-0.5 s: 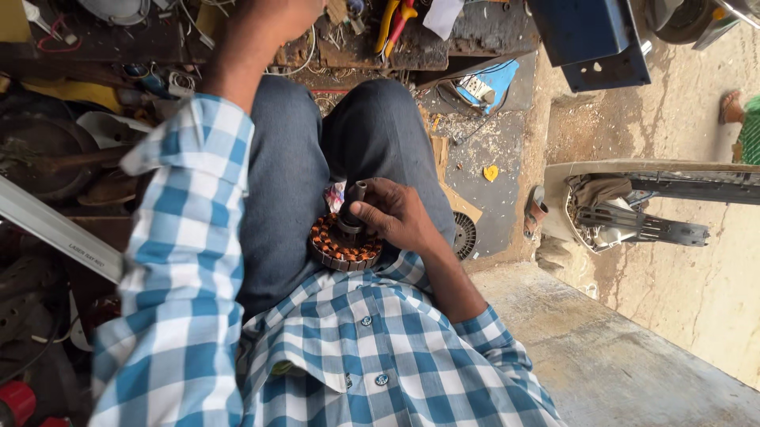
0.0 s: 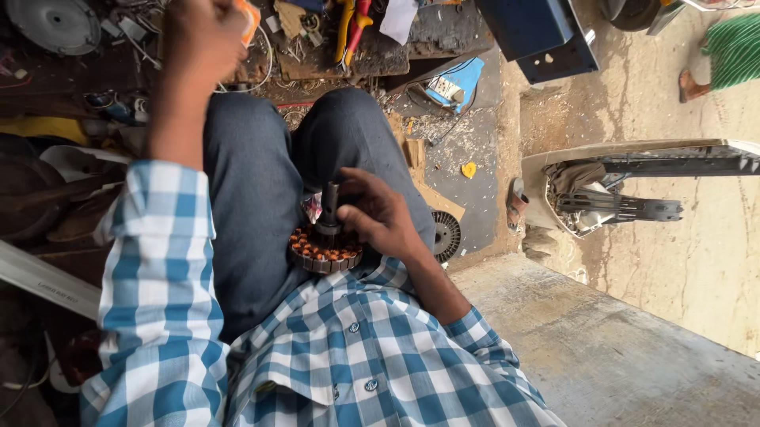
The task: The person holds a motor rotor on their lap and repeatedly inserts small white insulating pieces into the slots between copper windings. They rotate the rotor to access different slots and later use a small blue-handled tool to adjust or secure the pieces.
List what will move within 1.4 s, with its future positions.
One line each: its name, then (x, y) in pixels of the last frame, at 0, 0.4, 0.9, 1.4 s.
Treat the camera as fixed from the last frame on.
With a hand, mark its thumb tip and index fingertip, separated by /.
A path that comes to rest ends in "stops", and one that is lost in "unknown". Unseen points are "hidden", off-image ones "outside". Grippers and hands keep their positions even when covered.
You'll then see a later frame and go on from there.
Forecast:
small orange and white matchbox: hidden (355, 233) (360, 258) (362, 267)
right hand: (343, 210)/(344, 171) (357, 249)/(360, 209) (372, 245)/(360, 234) (373, 241)/(361, 242)

